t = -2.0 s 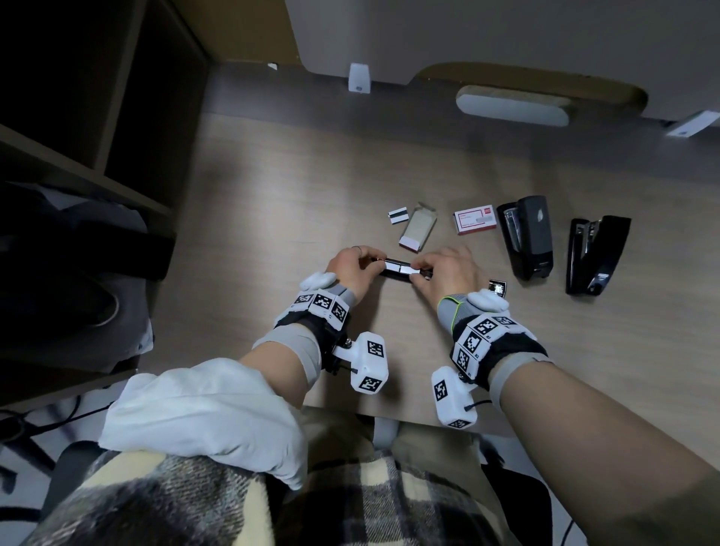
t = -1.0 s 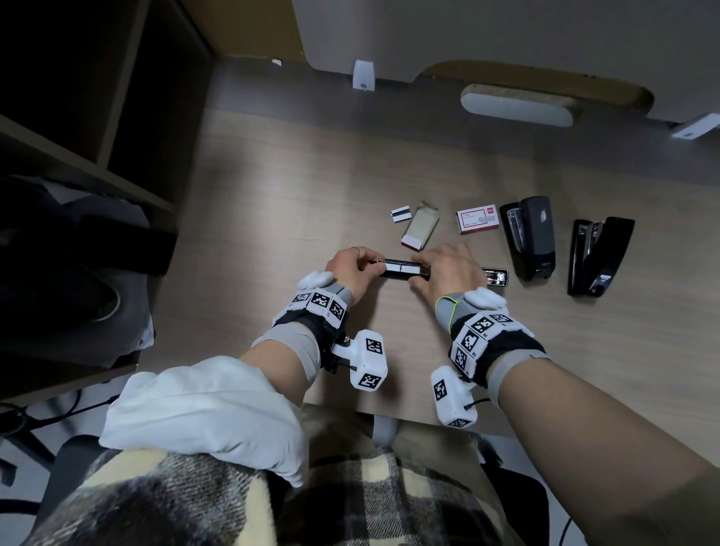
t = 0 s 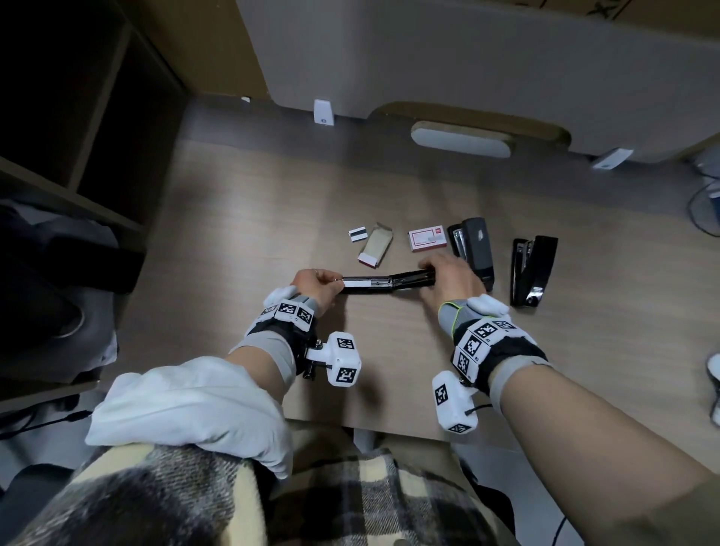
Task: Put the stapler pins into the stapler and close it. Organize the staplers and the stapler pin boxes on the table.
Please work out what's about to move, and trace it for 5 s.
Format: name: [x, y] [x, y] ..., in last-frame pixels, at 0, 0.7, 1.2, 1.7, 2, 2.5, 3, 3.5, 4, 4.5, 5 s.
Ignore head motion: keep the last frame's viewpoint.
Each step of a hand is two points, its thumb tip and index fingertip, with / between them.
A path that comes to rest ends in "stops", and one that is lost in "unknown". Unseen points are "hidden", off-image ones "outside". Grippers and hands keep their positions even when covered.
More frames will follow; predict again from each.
small black stapler: [389, 283] [355, 287] [361, 288] [409, 306] [424, 310] [484, 310] [529, 262] [500, 240] [505, 249] stops
large glossy black stapler: [532, 270] [532, 270] [532, 270] [532, 270] [532, 270] [532, 270] [532, 270] [532, 270] [537, 259] [543, 247] [410, 269]
left hand: [341, 284]/[344, 282] [346, 288]/[330, 283] [334, 259]/[331, 283] [411, 287]/[391, 304] [431, 281]/[411, 299] [495, 306]/[474, 300] [513, 244]/[485, 222] [470, 240]/[473, 216] [476, 230]/[480, 210] [487, 228]/[476, 223] [378, 249]/[391, 259]
right hand: [428, 286]/[420, 267] [356, 295]/[355, 280] [377, 302]/[372, 286] [417, 322]/[414, 311] [427, 328]/[426, 318] [481, 325]/[486, 312] [525, 272]/[537, 266] [493, 241]/[512, 243] [535, 237]/[540, 211] [555, 250]/[569, 244] [412, 271]/[421, 247]

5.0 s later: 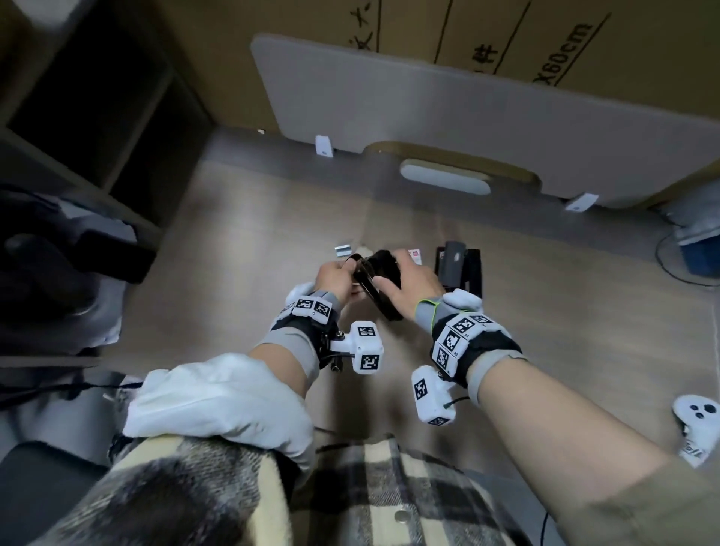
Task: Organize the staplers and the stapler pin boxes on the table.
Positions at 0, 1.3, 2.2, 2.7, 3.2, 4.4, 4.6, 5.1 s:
large glossy black stapler: [380, 281] [334, 290] [358, 295] [346, 289] stops
short staple strips: [343, 250] [343, 250] [343, 250] [343, 250] [342, 248] [320, 298] stops
left hand: [352, 261]/[361, 270] [333, 262]/[340, 290] [319, 294]/[320, 295] [311, 262]/[309, 260] [304, 246]/[302, 251] [295, 278]/[283, 284] [289, 287]/[280, 290] [298, 296]/[302, 299]
right hand: [375, 280]/[387, 261] [357, 305]/[338, 290] [393, 308]/[377, 292] [363, 259]/[350, 250] [347, 251]/[348, 245] [327, 299]/[330, 292] [332, 302]/[332, 298] [331, 307]/[336, 305]

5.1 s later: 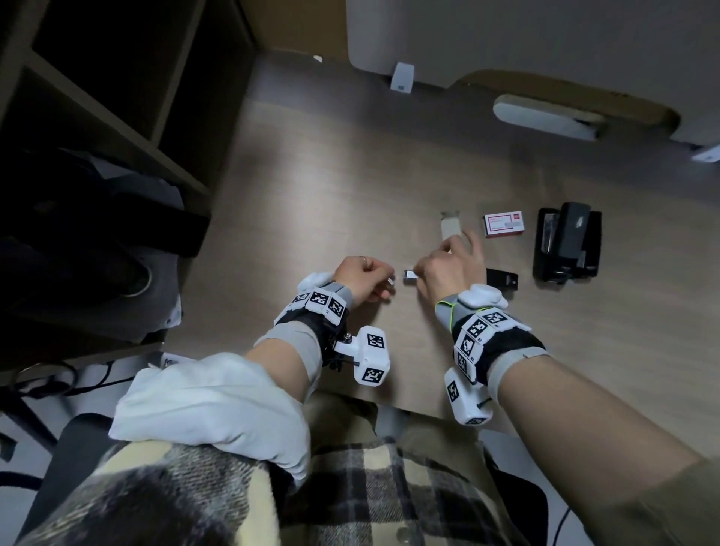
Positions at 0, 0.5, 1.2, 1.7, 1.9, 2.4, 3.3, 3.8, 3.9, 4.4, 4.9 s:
large glossy black stapler: [491, 279] [491, 279] [491, 279] [471, 275] [471, 275] [460, 276] [486, 280] [492, 279] [492, 280] [486, 280] [583, 232]
short staple strips: [411, 275] [401, 265] [426, 275] [425, 274] [423, 275] [425, 276] [425, 276] hidden hidden hidden hidden
left hand: [388, 270]/[392, 274] [402, 250]/[392, 259] [418, 274]/[402, 275] [410, 275]/[407, 271] [410, 275]/[407, 271] [413, 275]/[408, 274] [418, 285]/[420, 285] [430, 304]/[450, 287] [434, 299]/[452, 294] [433, 292]/[437, 276] [504, 234]/[507, 239]
right hand: [426, 283]/[432, 281] [402, 269]/[409, 251] [437, 277]/[439, 274] [445, 280]/[448, 278] [447, 285]/[450, 280] [442, 281]/[441, 261] [502, 295]/[513, 295] [501, 290]/[515, 291] [502, 290]/[516, 291] [499, 291]/[491, 263] [579, 247]/[593, 241]

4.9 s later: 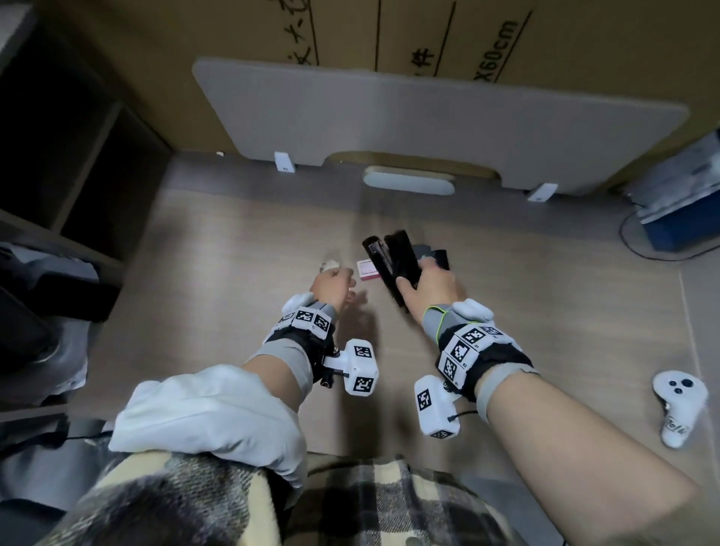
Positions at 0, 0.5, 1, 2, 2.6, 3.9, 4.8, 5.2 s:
small black stapler: [441, 260] [441, 260] [461, 275] stops
gray stapler: [422, 253] [422, 275] [444, 269] stops
large glossy black stapler: [394, 266] [476, 270] stops
red and white staple box sleeve: [368, 269] [368, 269] [368, 269] [371, 278] [362, 286] [360, 278] [354, 271] [350, 270]
left hand: [351, 274]/[357, 279] [426, 260]/[419, 276] [441, 264]/[436, 267] [333, 271]/[332, 263] [325, 280]/[321, 258] [328, 283]/[332, 269] [323, 281]/[325, 264] [325, 269]/[335, 255]
right hand: [402, 278]/[418, 272] [474, 284]/[493, 282] [469, 282]/[489, 286] [378, 285]/[368, 268] [362, 288]/[363, 280] [363, 286]/[359, 269] [354, 283]/[352, 262] [347, 281]/[346, 260]

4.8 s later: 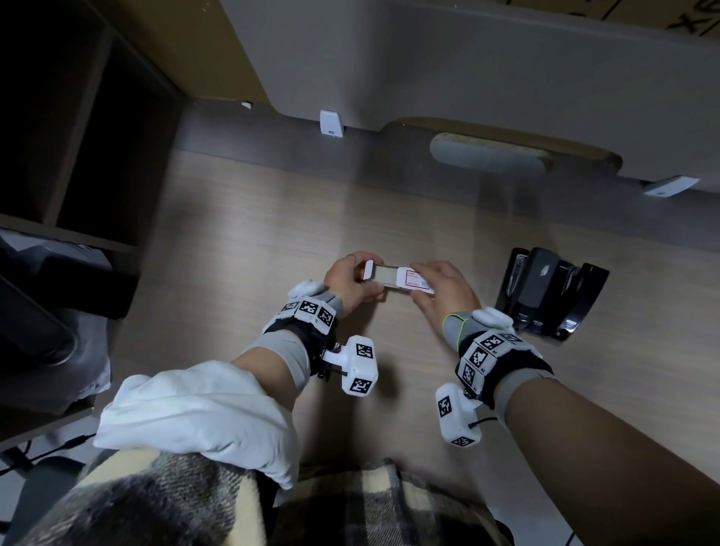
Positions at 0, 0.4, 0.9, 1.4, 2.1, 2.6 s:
large glossy black stapler: [582, 301] [582, 301] [582, 301] [582, 301] [581, 297] [597, 305]
red and white staple box sleeve: [416, 280] [412, 281] [415, 280] [472, 280] [512, 298] [522, 313]
left hand: [378, 291]/[380, 268] [383, 279]/[394, 258] [400, 270]/[403, 254] [431, 268]/[425, 259] [509, 277]/[499, 289] [527, 280]/[497, 269]
right hand: [415, 294]/[413, 266] [408, 294]/[407, 265] [403, 291]/[406, 263] [463, 278]/[495, 260] [560, 321]/[601, 299] [567, 327]/[615, 288]

